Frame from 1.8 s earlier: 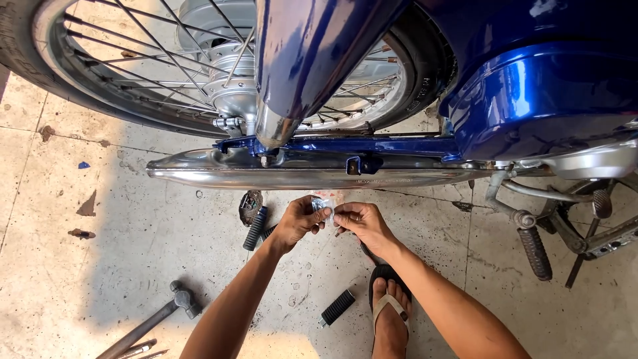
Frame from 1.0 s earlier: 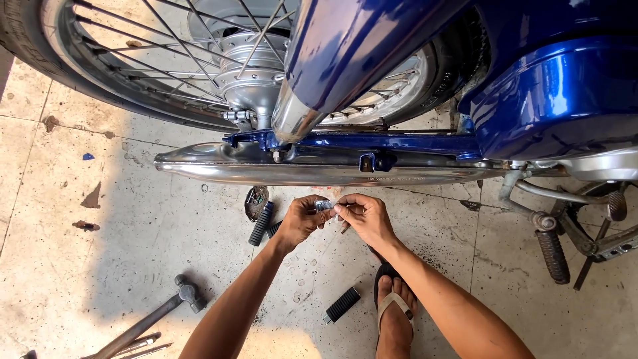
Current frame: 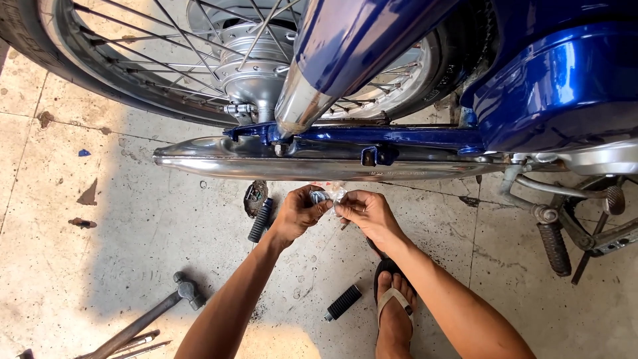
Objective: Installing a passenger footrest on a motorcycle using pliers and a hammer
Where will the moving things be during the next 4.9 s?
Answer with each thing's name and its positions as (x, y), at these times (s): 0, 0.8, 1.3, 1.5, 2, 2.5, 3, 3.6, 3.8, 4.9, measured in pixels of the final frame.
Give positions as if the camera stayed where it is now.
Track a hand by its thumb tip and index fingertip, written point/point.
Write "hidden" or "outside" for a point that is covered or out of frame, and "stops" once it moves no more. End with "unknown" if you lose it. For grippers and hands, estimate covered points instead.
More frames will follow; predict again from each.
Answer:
small clear plastic hardware bag: (326, 197) (293, 197) (333, 227) (349, 239) (325, 217) (331, 219) (334, 219) (319, 218) stops
pliers with red and black handles: (375, 246) (375, 246) (375, 246) (375, 246) (375, 246) (375, 246) (375, 246) (375, 246) (375, 246) (365, 224)
left hand: (332, 203)/(328, 199) (305, 192)/(301, 190) (338, 222)/(333, 234) (333, 231)/(329, 237) (305, 205)/(309, 214) (319, 218)/(318, 212) (325, 224)/(326, 215) (299, 214)/(301, 211) (293, 218)/(291, 218) (317, 201)/(319, 202)
right hand: (335, 204)/(338, 202) (332, 200)/(333, 188) (350, 194)/(328, 209) (351, 193)/(329, 208) (339, 216)/(334, 214) (338, 208)/(333, 214) (340, 218)/(336, 212) (347, 221)/(346, 215) (331, 222)/(325, 213) (373, 249)/(380, 235)

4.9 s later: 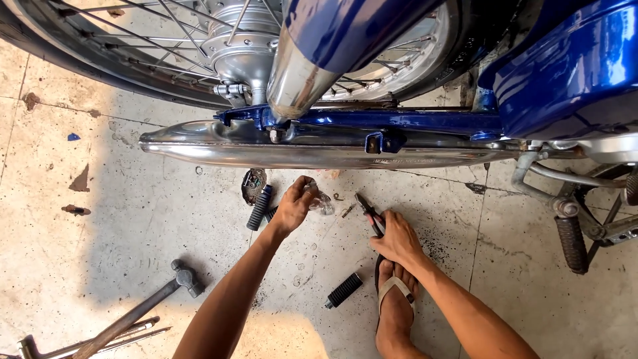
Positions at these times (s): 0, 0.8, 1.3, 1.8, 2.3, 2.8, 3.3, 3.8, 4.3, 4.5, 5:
small clear plastic hardware bag: (319, 199) (320, 204) (323, 212) (322, 212) (324, 208) (327, 204) (330, 199) (346, 223) hidden hidden hidden
pliers with red and black handles: (371, 214) (363, 207) (348, 210) (345, 210) (335, 222) (354, 248) (407, 211) stops
square silver footrest washer: hidden hidden hidden hidden hidden hidden hidden (358, 230) (344, 216) (343, 214) (338, 215)
left hand: (319, 187)/(321, 188) (334, 206)/(327, 206) (337, 216)/(328, 207) (332, 211)/(327, 208) (309, 171)/(313, 204) (211, 158)/(216, 180) (328, 207)/(341, 187) (339, 220)/(347, 210) (298, 252)/(304, 239) (303, 234)/(307, 226) (292, 217)/(291, 212)
right hand: (374, 236)/(382, 222) (376, 228)/(363, 195) (373, 228)/(352, 200) (371, 228)/(351, 203) (350, 243)/(336, 233) (369, 269)/(357, 260) (374, 187)/(359, 192) (354, 201)/(345, 216) (353, 225)/(345, 209) (359, 223)/(353, 204) (343, 219)/(339, 209)

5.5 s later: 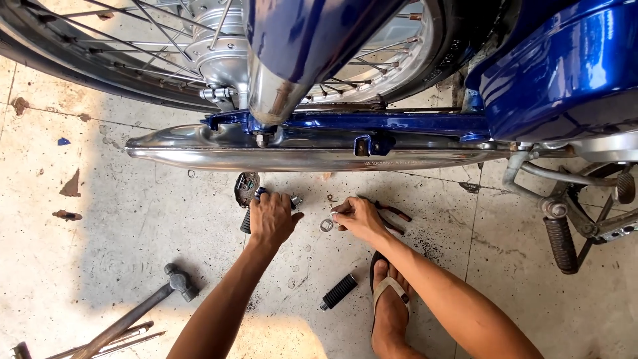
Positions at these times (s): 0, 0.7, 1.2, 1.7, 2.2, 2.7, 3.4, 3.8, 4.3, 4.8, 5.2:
black ribbed rubber footrest with silver end: (284, 205) (325, 205) (320, 209) (315, 214) (315, 224) (317, 212) (347, 212) (365, 189) (381, 169) (380, 154) (383, 172)
square silver footrest washer: (334, 213) (333, 197) (333, 201) (329, 208) (331, 213) (329, 193) (352, 195) (360, 173) (361, 159) hidden hidden
silver pivot pin: hidden (342, 217) (342, 217) (342, 217) (342, 217) (342, 217) hidden hidden (372, 175) (394, 173) (392, 134)
left hand: (298, 217)/(282, 204) (334, 214)/(331, 200) (334, 221)/(329, 204) (328, 227)/(326, 214) (327, 219)/(329, 229) (326, 192)/(334, 194) (343, 214)/(354, 190) (356, 196)/(354, 169) (362, 182)/(356, 159) (353, 170)/(347, 152) (355, 170)/(351, 155)
right hand: (337, 219)/(339, 216) (343, 192)/(339, 192) (335, 208)/(333, 191) (331, 218)/(328, 200) (333, 223)/(322, 205) (340, 212)/(341, 187) (350, 217)/(348, 221) (347, 215)/(349, 219) (374, 182)/(376, 177) (394, 181)/(397, 168) (391, 133)/(397, 119)

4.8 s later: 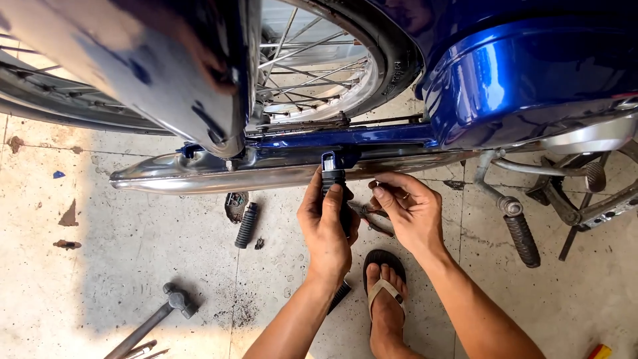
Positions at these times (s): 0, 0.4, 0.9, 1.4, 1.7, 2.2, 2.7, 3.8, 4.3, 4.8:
black ribbed rubber footrest with silver end: (334, 185) (335, 182) (337, 197) (341, 214) (354, 221) (349, 220) (349, 217) (353, 207) (347, 197) (345, 189)
silver pivot pin: (375, 184) (363, 149) (353, 151) (362, 176) (362, 182) (360, 188) (359, 188) (352, 185) (346, 177) (349, 175)
left hand: (331, 185)/(326, 166) (333, 185)/(330, 169) (340, 202)/(330, 185) (345, 238)/(337, 191) (353, 240)/(356, 202) (343, 227)/(349, 203) (343, 224)/(348, 201) (348, 211)/(353, 193) (341, 204)/(339, 181) (337, 201)/(337, 176)
right hand: (376, 191)/(378, 178) (363, 148)/(368, 134) (355, 164)/(358, 147) (369, 187)/(367, 175) (376, 187)/(376, 171) (375, 193)/(370, 181) (373, 199)/(370, 189) (379, 214)/(365, 201) (389, 206)/(358, 192) (388, 209)/(368, 181)

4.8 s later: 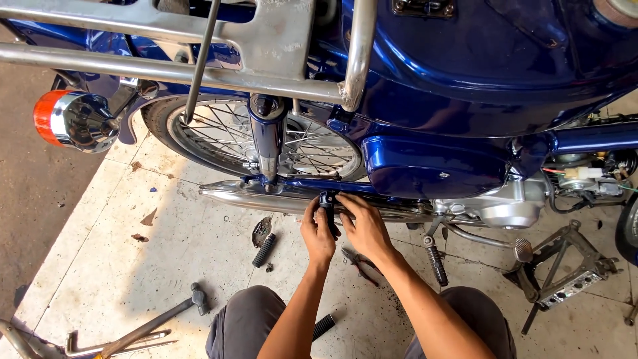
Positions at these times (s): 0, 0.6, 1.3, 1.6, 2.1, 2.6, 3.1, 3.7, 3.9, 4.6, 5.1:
black ribbed rubber footrest with silver end: (328, 212) (328, 210) (332, 221) (334, 223) (342, 222) (345, 221) (345, 221) (345, 221) (345, 221) (340, 213) (327, 208)
left hand: (318, 209)/(322, 198) (319, 206)/(323, 198) (328, 204)/(324, 197) (330, 205)/(327, 199) (335, 205)/(331, 203) (325, 215)/(326, 216) (326, 207)/(327, 203) (327, 200)/(332, 194) (327, 200)/(333, 194) (333, 212)/(334, 194) (309, 199)/(320, 193)
right hand: (343, 216)/(334, 197) (353, 223)/(349, 224) (349, 266)/(347, 261) (349, 264)/(349, 263) (360, 222)/(356, 215) (337, 216)/(338, 205) (331, 260)/(332, 259) (333, 259)/(335, 259) (334, 259)/(336, 259) (325, 273)/(326, 271) (306, 255)/(301, 248)

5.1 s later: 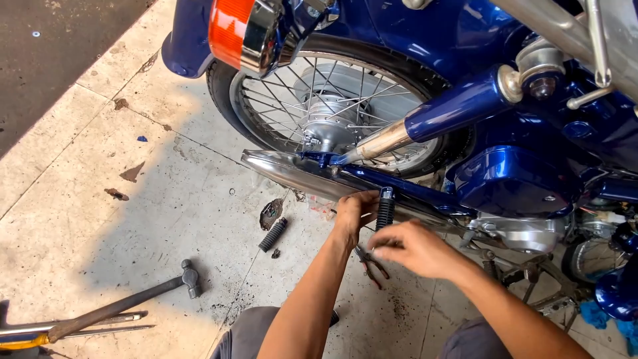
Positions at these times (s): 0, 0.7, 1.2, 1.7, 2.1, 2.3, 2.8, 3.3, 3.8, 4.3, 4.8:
black ribbed rubber footrest with silver end: (385, 210) (379, 214) (378, 204) (379, 206) (380, 208) (382, 210) (383, 213) (384, 213) (382, 207) (382, 202) (382, 197)
left hand: (367, 197)/(378, 194) (354, 199)/(364, 190) (353, 207)/(357, 189) (354, 206)/(357, 186) (353, 196)/(358, 187) (356, 195)/(361, 188) (359, 199)/(362, 188) (358, 198)/(356, 185) (360, 198)/(363, 187) (362, 198)/(364, 187) (365, 187)/(363, 181)
right hand: (378, 256)/(369, 248) (360, 185)/(357, 178) (355, 181)/(352, 172) (359, 184)/(350, 178) (357, 190)/(355, 183) (359, 190)/(359, 183) (362, 192)/(362, 186) (365, 188)/(367, 183) (359, 175)/(363, 169) (328, 191)/(321, 183) (305, 215)/(300, 209)

